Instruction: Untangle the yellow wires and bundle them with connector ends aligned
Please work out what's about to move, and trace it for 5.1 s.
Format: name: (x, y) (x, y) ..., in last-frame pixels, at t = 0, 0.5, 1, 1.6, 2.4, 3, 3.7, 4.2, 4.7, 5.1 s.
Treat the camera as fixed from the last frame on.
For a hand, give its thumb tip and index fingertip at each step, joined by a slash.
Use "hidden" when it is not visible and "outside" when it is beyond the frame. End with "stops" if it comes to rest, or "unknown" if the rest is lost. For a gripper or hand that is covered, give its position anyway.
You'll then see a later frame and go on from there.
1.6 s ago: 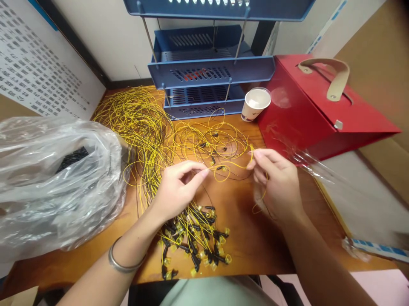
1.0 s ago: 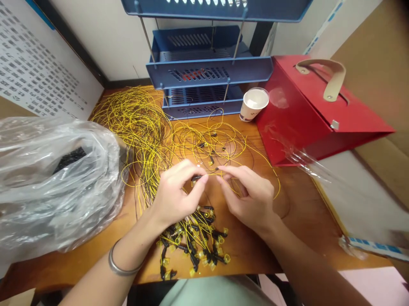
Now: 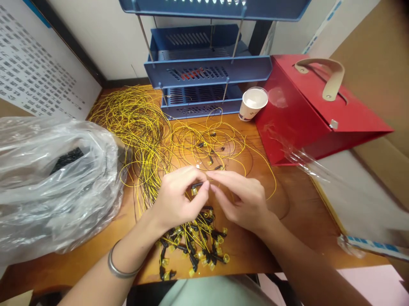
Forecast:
yellow and black wire with connector: (252, 155) (254, 155) (255, 156) (255, 155) (259, 158) (258, 158) (246, 171) (262, 165) (248, 183) (240, 165)
left hand: (207, 183)/(206, 190) (205, 176)/(210, 169) (211, 180)/(214, 173) (213, 183)/(216, 175) (210, 186)/(215, 179) (212, 186)/(215, 181) (228, 183)/(229, 185) (215, 135)/(210, 130) (264, 230)/(284, 220) (218, 93)/(228, 116)
right hand: (215, 186)/(206, 178) (225, 177)/(217, 176) (223, 181)/(214, 177) (222, 181)/(216, 178) (223, 182)/(218, 177) (221, 184)/(217, 182) (244, 220)/(241, 226) outside (333, 272)/(344, 278) (323, 299)/(332, 302)

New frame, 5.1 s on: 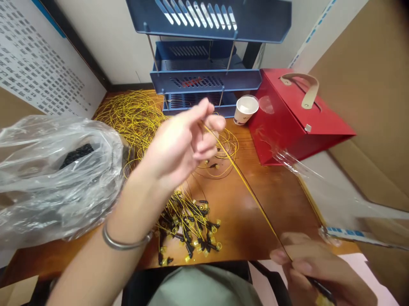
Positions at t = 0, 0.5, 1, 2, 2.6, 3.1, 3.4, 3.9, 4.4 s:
yellow and black wire with connector: (229, 157) (237, 151) (234, 170) (234, 177) (225, 190) (229, 202) (229, 205) (230, 209) (227, 206)
left hand: (212, 101)/(219, 119) (196, 75)/(208, 96) (212, 160)/(209, 153) (185, 141)/(188, 156) (200, 174)/(197, 195) (225, 199)/(232, 195) (225, 194)/(226, 192) (224, 194)/(224, 198) (206, 188)/(221, 196)
right hand: (293, 265)/(298, 265) (271, 228)/(279, 228) (272, 218)/(280, 221) (339, 219)/(347, 214) (344, 222)/(358, 219) (350, 230)/(365, 223) (344, 229)/(356, 224) (338, 228)/(349, 223) (338, 229)/(348, 222)

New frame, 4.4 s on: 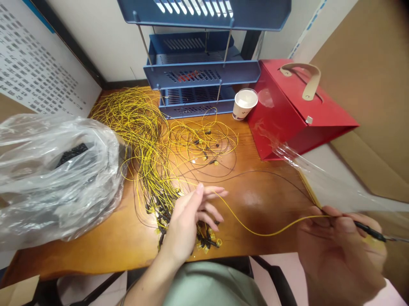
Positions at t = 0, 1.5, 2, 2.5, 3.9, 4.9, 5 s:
yellow and black wire with connector: (225, 202) (169, 153) (161, 161) (168, 172) hidden hidden hidden
yellow and black wire with connector: hidden (214, 150) (214, 150) (214, 150) (204, 160) (191, 166) (189, 167)
right hand: (340, 223)/(350, 216) (270, 293)/(280, 295) (217, 241)/(206, 237) (220, 233)/(205, 230) (214, 166)/(211, 166) (199, 210)/(191, 211) (196, 213)/(191, 214)

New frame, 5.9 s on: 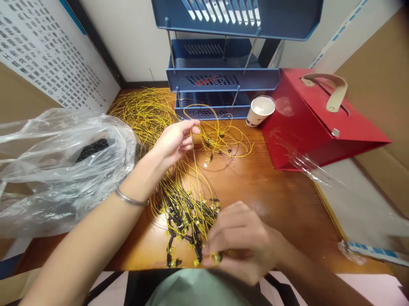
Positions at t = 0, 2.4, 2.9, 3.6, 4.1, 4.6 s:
yellow and black wire with connector: (194, 153) (202, 176) (200, 176) (197, 176) (191, 170) (200, 184)
left hand: (194, 123)/(199, 124) (210, 66)/(213, 85) unknown

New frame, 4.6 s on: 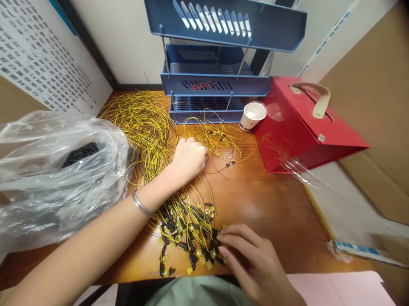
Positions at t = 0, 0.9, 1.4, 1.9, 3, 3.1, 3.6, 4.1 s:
yellow and black wire with connector: (211, 144) (220, 167) (228, 153) (211, 170) (239, 185) (246, 193) (244, 214) (243, 241)
left hand: (207, 156)/(202, 159) (250, 188)/(243, 206) (220, 65)/(228, 69) (224, 85)/(223, 106) (221, 127)/(223, 134) (214, 114)/(215, 117) (224, 134)/(215, 177) (266, 274)/(265, 285)
right hand: (228, 249)/(218, 239) (235, 211)/(224, 215) outside (290, 277)/(274, 291) (298, 291)/outside outside unknown

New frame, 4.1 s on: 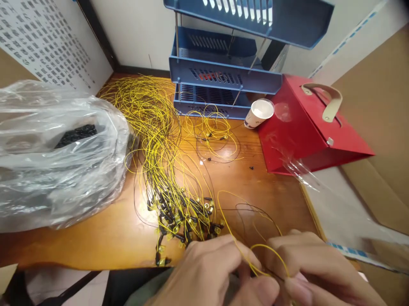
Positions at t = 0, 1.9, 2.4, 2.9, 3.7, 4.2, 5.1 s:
yellow and black wire with connector: (246, 238) (207, 179) (191, 162) (181, 153) (195, 166) (190, 158) (185, 155)
left hand: (271, 272)/(264, 281) (166, 61)/(177, 65) unknown

